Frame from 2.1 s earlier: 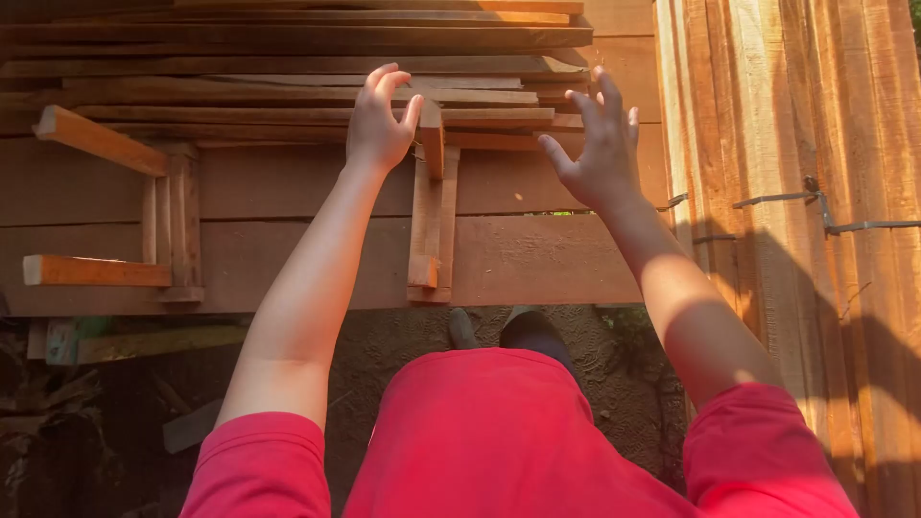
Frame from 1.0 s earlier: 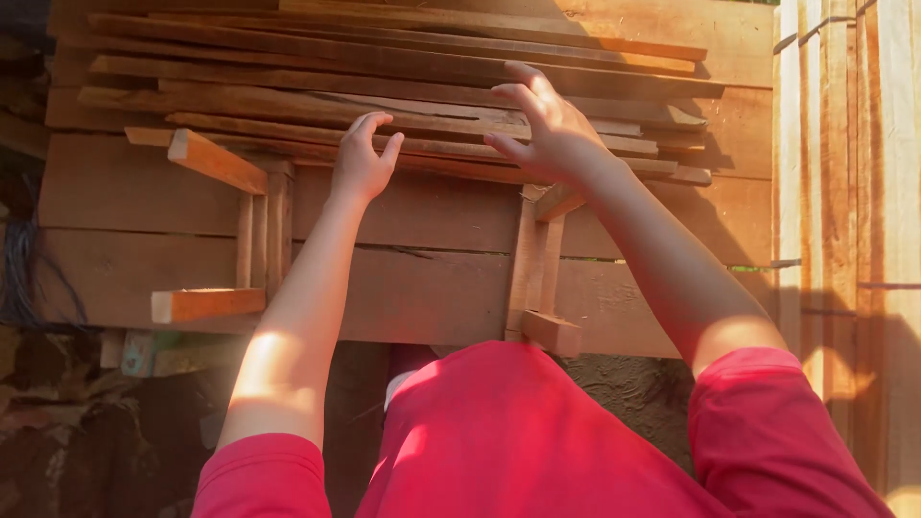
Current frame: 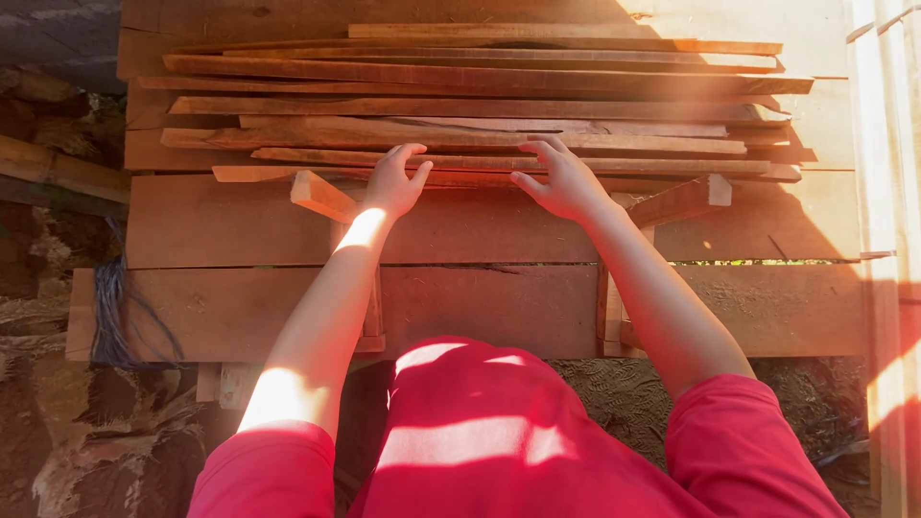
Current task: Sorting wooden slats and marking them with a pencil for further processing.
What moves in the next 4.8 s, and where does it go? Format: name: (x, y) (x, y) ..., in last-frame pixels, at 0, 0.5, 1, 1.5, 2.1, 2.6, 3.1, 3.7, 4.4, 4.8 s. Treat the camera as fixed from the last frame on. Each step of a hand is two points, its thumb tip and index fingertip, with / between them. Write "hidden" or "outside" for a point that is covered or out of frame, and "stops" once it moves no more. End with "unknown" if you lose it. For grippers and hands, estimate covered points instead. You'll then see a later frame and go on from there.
long light wooden slat: (497, 56) (497, 56) (497, 56) (492, 64) (481, 72) (479, 93) (492, 89) stops
long dark bowed wooden slat: (486, 78) (486, 78) (459, 75) (458, 104) (458, 104) (450, 119) (462, 108) stops
long thin wooden slat: (489, 45) (489, 45) (489, 45) (489, 45) (489, 45) (489, 45) (467, 28) (470, 66) stops
short thick wooden slat: (507, 30) (507, 30) (507, 30) (507, 30) (507, 30) (507, 30) (507, 30) (507, 30) (506, 36) (505, 74)
left hand: (428, 164)/(425, 150) (440, 105)/(434, 92) (448, 74)/(433, 72) (438, 66)/(426, 55) (443, 104)/(424, 76) (437, 131)/(425, 105) (431, 60)/(417, 31) (421, 55)/(413, 60) (431, 53)/(421, 21) (419, 59)/(408, 66)
right hand: (516, 178)/(523, 148) (521, 117)/(529, 96) (510, 62)/(536, 73) (526, 77)/(533, 56) (498, 114)/(518, 67) (512, 127)/(513, 84) (528, 59)/(542, 29) (549, 66)/(557, 64) (541, 54)/(546, 22) (545, 73)/(554, 70)

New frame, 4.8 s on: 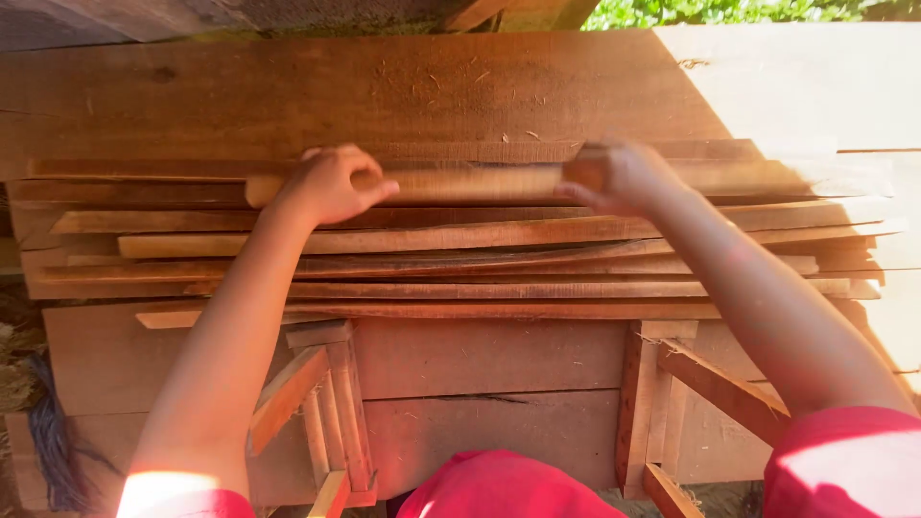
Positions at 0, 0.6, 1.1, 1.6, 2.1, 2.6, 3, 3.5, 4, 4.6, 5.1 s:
long light wooden slat: (497, 233) (497, 233) (497, 233) (490, 237) (484, 277) outside (514, 493) (504, 390) (482, 391) (480, 472) (488, 483)
left hand: (390, 185)/(376, 182) (430, 227)/(394, 184) (438, 250)/(421, 266) (425, 245)/(409, 229) (418, 269)/(409, 244) (431, 513)/(418, 469) (423, 462)/(418, 420) (416, 376)/(416, 352) (436, 370)/(423, 352) (436, 441)/(423, 420) (445, 462)/(431, 436)
right hand: (557, 188)/(567, 175) (530, 217)/(560, 177) (519, 243)/(544, 241) (526, 251)/(544, 223) (561, 273)/(581, 250) (569, 492)/(589, 460) (540, 454)/(554, 431) (512, 389)/(518, 365) (520, 377)/(547, 378) (521, 461)/(545, 446) (526, 464)/(549, 453)

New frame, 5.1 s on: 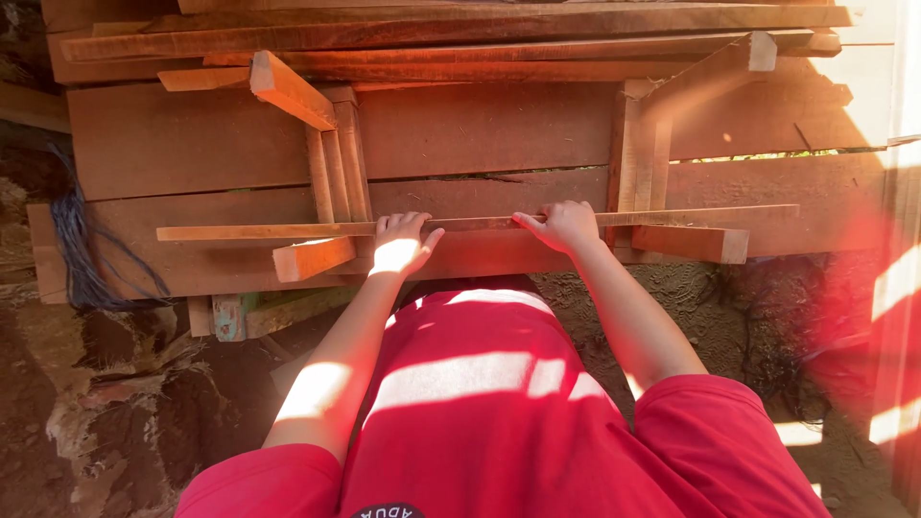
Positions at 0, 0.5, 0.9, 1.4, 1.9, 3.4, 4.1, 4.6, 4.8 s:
wooden slat with jagged end: hidden hidden hidden hidden hidden hidden (502, 73) (500, 27) (490, 22)
left hand: (441, 233)/(429, 220) (439, 230)/(425, 222) (433, 237)/(417, 214) (440, 251)/(428, 216) (441, 246)/(427, 221) (445, 229)/(429, 234) (400, 92)/(388, 73) (396, 46)/(382, 22) (392, 43)/(379, 14)
right hand: (516, 216)/(540, 227) (513, 222)/(538, 234) (510, 226)/(535, 233) (516, 232)/(525, 216) (518, 237)/(526, 222) (514, 233)/(528, 230) (522, 86)/(525, 50) (533, 29)/outside (549, 31)/outside

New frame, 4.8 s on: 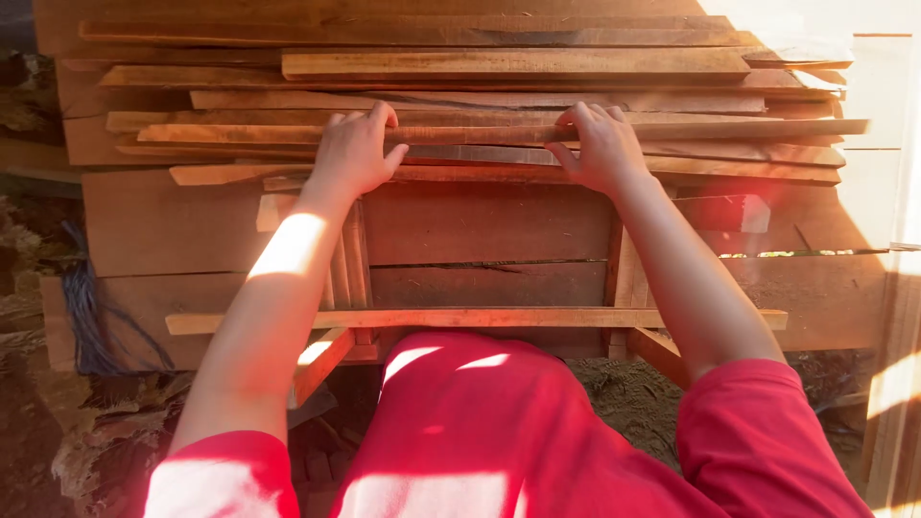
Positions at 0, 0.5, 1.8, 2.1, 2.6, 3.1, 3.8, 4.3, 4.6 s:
wooden slat with jagged end: (497, 134) (515, 194) (502, 235) (498, 266) (499, 298) (495, 279) (493, 268) stops
left hand: (400, 150)/(388, 125) (422, 205)/(393, 197) (473, 322)/(470, 305) (472, 325)/(471, 310) (451, 332)/(460, 314) (456, 330)/(461, 313) (450, 320)/(441, 303) (450, 331)/(450, 310) (456, 333)/(451, 319)
right hand: (553, 148)/(564, 122) (564, 208)/(583, 183) (496, 240)/(501, 222) (494, 273)/(497, 256) (496, 305)/(500, 287) (491, 285)/(500, 269) (507, 323)/(519, 302) (505, 335)/(507, 311) (484, 274)/(494, 254)

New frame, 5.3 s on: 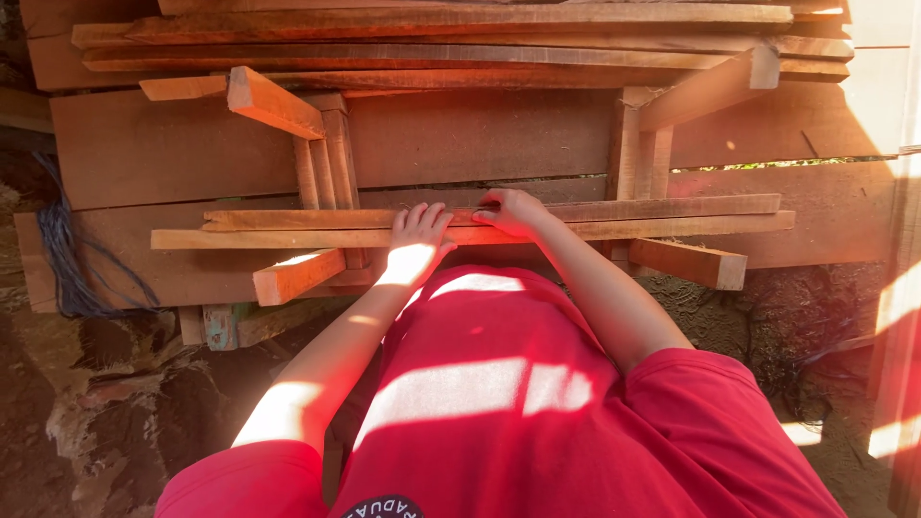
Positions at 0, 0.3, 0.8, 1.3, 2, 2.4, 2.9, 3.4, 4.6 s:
wooden slat with jagged end: (492, 216) (495, 205) (491, 213) (490, 213) (491, 197) (487, 181) (487, 181) (487, 181) (486, 217)
left hand: (452, 248)/(450, 217) (456, 251)/(457, 220) (456, 249)/(452, 215) (454, 249)/(452, 220) (430, 246)/(443, 228) (433, 259)/(442, 233) (432, 225)/(427, 215) (441, 259)/(446, 239) (446, 254)/(451, 247)
right hand: (476, 216)/(481, 207) (486, 215)/(493, 196) (476, 223)/(482, 200) (477, 226)/(485, 203) (485, 204)/(494, 191) (495, 242)/(498, 220) (511, 214)/(520, 212) (501, 214)/(505, 207) (483, 224)/(489, 216)

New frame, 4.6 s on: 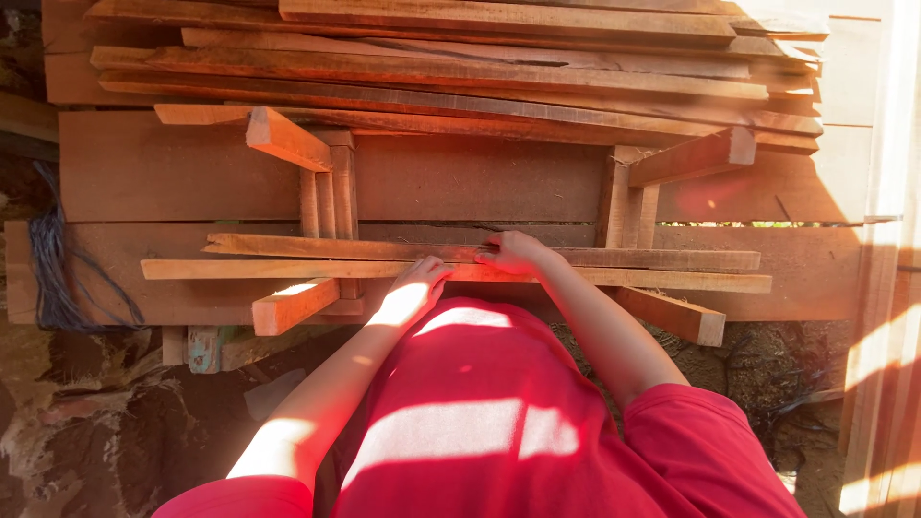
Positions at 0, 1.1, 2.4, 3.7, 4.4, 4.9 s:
wooden slat with tapered end: (458, 72) (458, 72) (458, 72) (469, 72) (492, 46) (513, 165)
left hand: (442, 287)/(447, 280) (445, 282)/(451, 248) (450, 276)/(447, 267) (407, 98)/(395, 70) (398, 65)/(387, 49) (401, 174)/(394, 164)
right hand: (480, 259)/(486, 251) (478, 264)/(491, 240) (473, 250)/(484, 238) (537, 103)/(549, 70) (579, 60)/(592, 31) (589, 184)/(588, 160)

